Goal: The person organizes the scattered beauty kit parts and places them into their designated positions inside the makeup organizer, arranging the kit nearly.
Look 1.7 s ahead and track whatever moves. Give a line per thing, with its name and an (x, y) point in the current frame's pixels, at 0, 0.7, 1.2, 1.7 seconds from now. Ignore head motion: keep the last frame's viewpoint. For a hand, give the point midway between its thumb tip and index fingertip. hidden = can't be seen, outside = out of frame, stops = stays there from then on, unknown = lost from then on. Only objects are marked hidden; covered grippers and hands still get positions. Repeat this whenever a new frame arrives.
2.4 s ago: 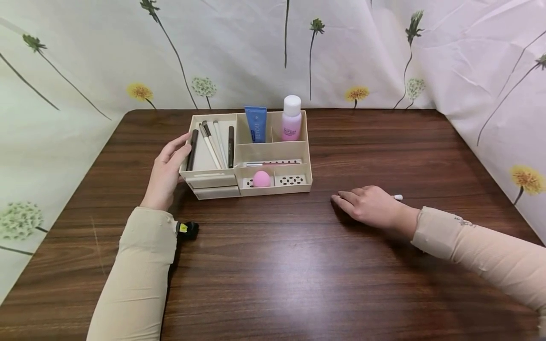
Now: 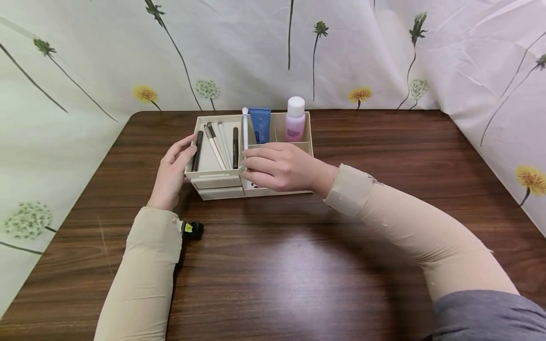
pale blue makeup brush with white tip: (246, 134) (228, 138) stops
right hand: (235, 172) (219, 162) (221, 164) (224, 161)

